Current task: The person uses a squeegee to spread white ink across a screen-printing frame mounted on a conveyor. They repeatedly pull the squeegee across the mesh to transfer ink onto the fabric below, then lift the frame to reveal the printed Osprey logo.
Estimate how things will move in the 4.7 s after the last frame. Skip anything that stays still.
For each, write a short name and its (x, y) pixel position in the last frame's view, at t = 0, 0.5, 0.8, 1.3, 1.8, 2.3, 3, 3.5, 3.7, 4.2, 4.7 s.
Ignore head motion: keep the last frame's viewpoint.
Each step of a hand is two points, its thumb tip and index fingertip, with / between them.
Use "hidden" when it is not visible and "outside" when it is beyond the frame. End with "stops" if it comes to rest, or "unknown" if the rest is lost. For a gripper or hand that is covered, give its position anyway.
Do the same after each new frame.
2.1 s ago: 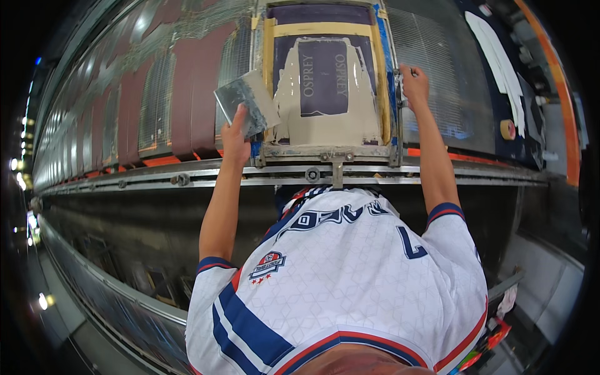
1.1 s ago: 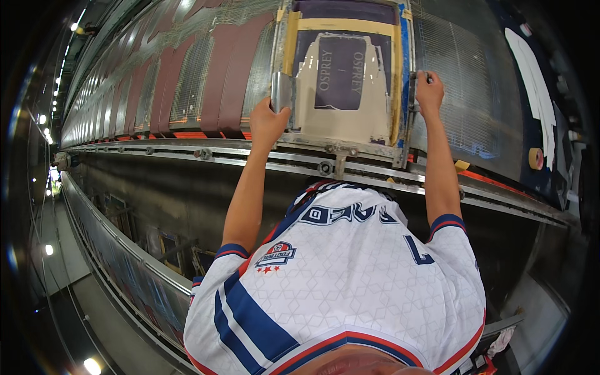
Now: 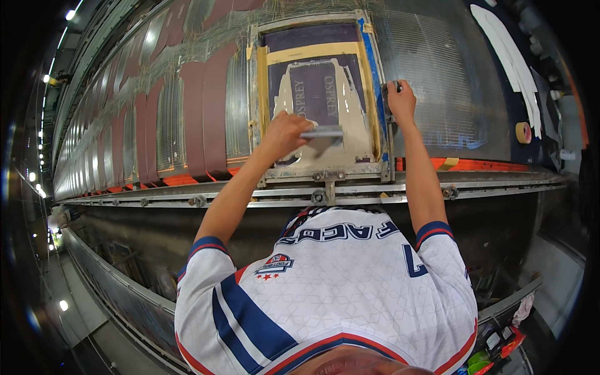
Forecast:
metal-handled squeegee: (319, 137) (314, 72) (317, 146) (337, 139) (321, 113) (313, 60) (321, 113) (324, 124) (320, 68) (319, 107) (324, 146)
left hand: (307, 140)/(309, 128) (302, 78)/(304, 69) (299, 150)/(307, 141) (329, 129)/(339, 131) (309, 122)/(309, 109) (309, 69)/(310, 57) (310, 117)/(310, 112) (312, 130)/(311, 123) (308, 76)/(306, 69) (305, 114)/(308, 104) (307, 153)/(311, 142)
right hand: (388, 81)/(395, 81) (389, 84)/(393, 85) (387, 83)/(392, 83) (386, 80)/(392, 80) (389, 82)/(388, 82) (327, 63)/(329, 54) (339, 116)/(337, 109) (340, 127)/(339, 118) (334, 73)/(335, 66) (337, 108)/(334, 101) (392, 80)/(399, 83)

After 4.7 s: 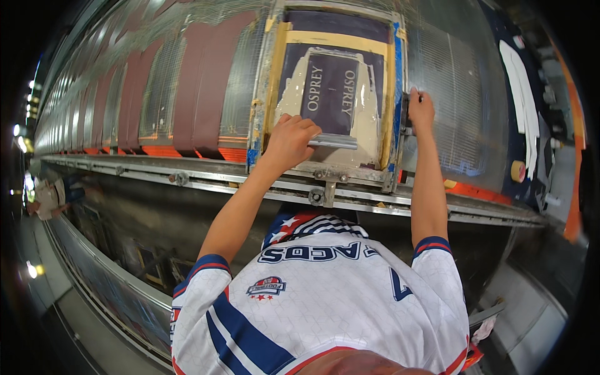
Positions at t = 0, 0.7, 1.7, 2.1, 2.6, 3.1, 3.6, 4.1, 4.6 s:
metal-handled squeegee: (330, 142) (206, 128) (219, 61) (223, 52) (214, 129) (231, 45) (214, 136) (201, 137) (193, 147)
screen-printing frame with Osprey stencil: (332, 90) (226, 74) (217, 84) (217, 84) (217, 84) (217, 84) (217, 84) (230, 83) (241, 76)
left hand: (311, 146)/(318, 136) (199, 133)/(198, 124) (208, 68)/(206, 61) (216, 57)/(216, 50) (203, 134)/(202, 127) (223, 53)/(224, 44) (206, 142)/(206, 129) (189, 142)/(197, 128) (176, 147)/(189, 134)
right hand: (411, 91)/(416, 95) (293, 61)/(299, 65) (251, 56)/(270, 40) (234, 55)/(237, 48) (229, 132)/(225, 124) (242, 50)/(244, 43) (221, 145)/(225, 127) (290, 74)/(299, 74) (280, 77)/(288, 79)

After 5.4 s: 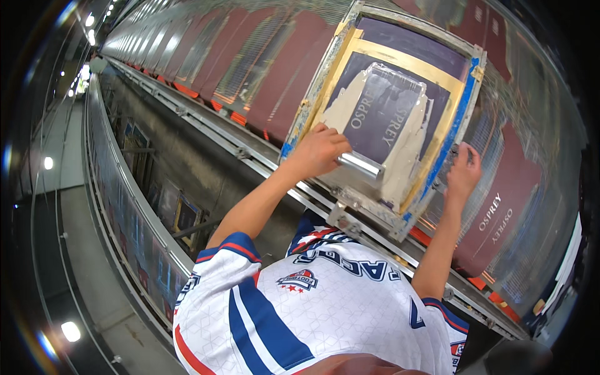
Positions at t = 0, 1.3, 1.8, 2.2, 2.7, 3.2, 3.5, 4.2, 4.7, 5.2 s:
metal-handled squeegee: (356, 166) (360, 65) (341, 108) (359, 84) (373, 70) (333, 143) (336, 147) (232, 102) (261, 73) (287, 31)
screen-printing frame with Osprey stencil: (382, 114) (350, 90) (350, 90) (350, 90) (350, 90) (350, 90) (363, 102) (269, 55) (281, 63) (275, 62)
left hand: (333, 158)/(345, 150) (347, 66)/(347, 58) (325, 106)/(333, 101) (346, 85)/(348, 78) (362, 73)/(364, 66) (317, 139)/(323, 132) (317, 143)/(324, 134) (224, 100)/(225, 94) (251, 73)/(254, 66) (278, 34)/(283, 28)
right hand: (460, 142)/(459, 141) (392, 73)/(397, 71) (353, 120)/(354, 111) (369, 96)/(371, 87) (380, 82)/(383, 76) (427, 123)/(446, 123) (442, 127)/(444, 133) (324, 62)/(332, 67) (333, 75)/(343, 79) (290, 37)/(300, 34)

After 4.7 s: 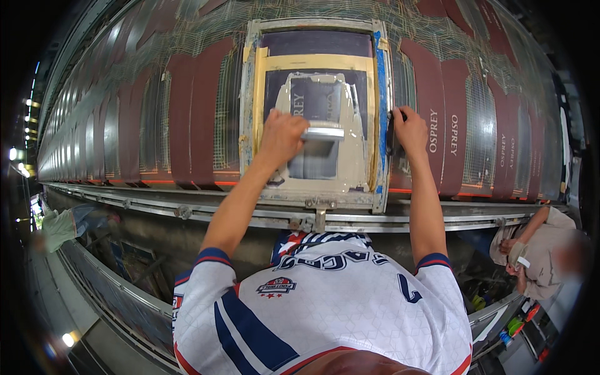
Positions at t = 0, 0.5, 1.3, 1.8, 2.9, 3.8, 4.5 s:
metal-handled squeegee: (319, 134) (321, 70) (326, 71) (326, 171) (195, 183) (201, 84) (206, 109)
screen-printing frame with Osprey stencil: (316, 111) (320, 113) (320, 113) (320, 113) (202, 119) stops
left hand: (302, 138)/(307, 128) (310, 77)/(312, 68) (311, 78)/(316, 69) (307, 173)/(312, 164) (188, 185)/(187, 179) (195, 92)/(194, 88) (199, 116)/(196, 112)
right hand: (394, 110)/(400, 110) (332, 78)/(339, 72) (339, 80)/(342, 72) (339, 174)/(340, 156) (268, 97)/(275, 100) (203, 90)/(212, 79) (216, 116)/(218, 108)

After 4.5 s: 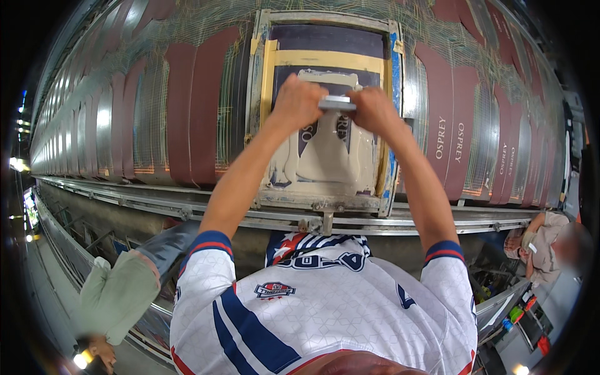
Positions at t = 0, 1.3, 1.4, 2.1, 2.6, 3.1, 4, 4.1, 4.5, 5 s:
metal-handled squeegee: (335, 104) (282, 166) (239, 164) (194, 166) (192, 82) (195, 168) (198, 166) (201, 166) (199, 167) (127, 163)
screen-printing frame with Osprey stencil: (326, 112) (283, 106) (245, 106) (210, 111) (199, 115) (199, 115) (199, 115) (199, 115) (222, 109) (139, 116)
left hand: (323, 110)/(321, 104) (268, 169)/(272, 160) (230, 167)/(232, 160) (182, 167)/(184, 161) (185, 90)/(185, 86) (186, 165)/(187, 162) (190, 168)/(189, 162) (191, 170)/(190, 163) (186, 168)/(188, 160) (123, 167)/(121, 162)
right hand: (347, 114)/(350, 106) (372, 94)/(372, 100) (328, 93)/(329, 98) (266, 95)/(278, 98) (195, 87)/(205, 73) (207, 165)/(203, 159) (206, 165)/(208, 150) (223, 134)/(235, 121) (283, 87)/(293, 94) (165, 103)/(175, 103)

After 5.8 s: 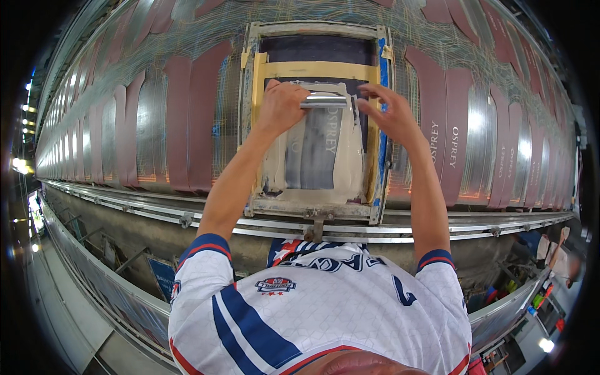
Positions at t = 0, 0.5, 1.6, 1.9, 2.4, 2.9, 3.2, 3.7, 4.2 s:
metal-handled squeegee: (321, 101) (324, 142) (324, 178) (326, 179) (205, 170) (203, 180) (201, 107) (204, 130) (204, 92)
screen-printing frame with Osprey stencil: (315, 122) (315, 122) (315, 122) (324, 116) (216, 117) (212, 122) (199, 125) stops
left hand: (305, 107)/(307, 100) (310, 143)/(309, 140) (303, 180)/(309, 173) (304, 179)/(311, 172) (199, 173)/(200, 168) (193, 179)/(193, 174) (191, 113)/(190, 109) (195, 135)/(193, 130) (197, 103)/(194, 97)
right hand: (359, 105)/(364, 90) (339, 146)/(338, 138) (359, 151)/(369, 135) (405, 113)/(409, 116) (284, 102)/(292, 104) (270, 106)/(279, 109) (221, 99)/(238, 86) (216, 135)/(215, 127) (214, 100)/(216, 92)

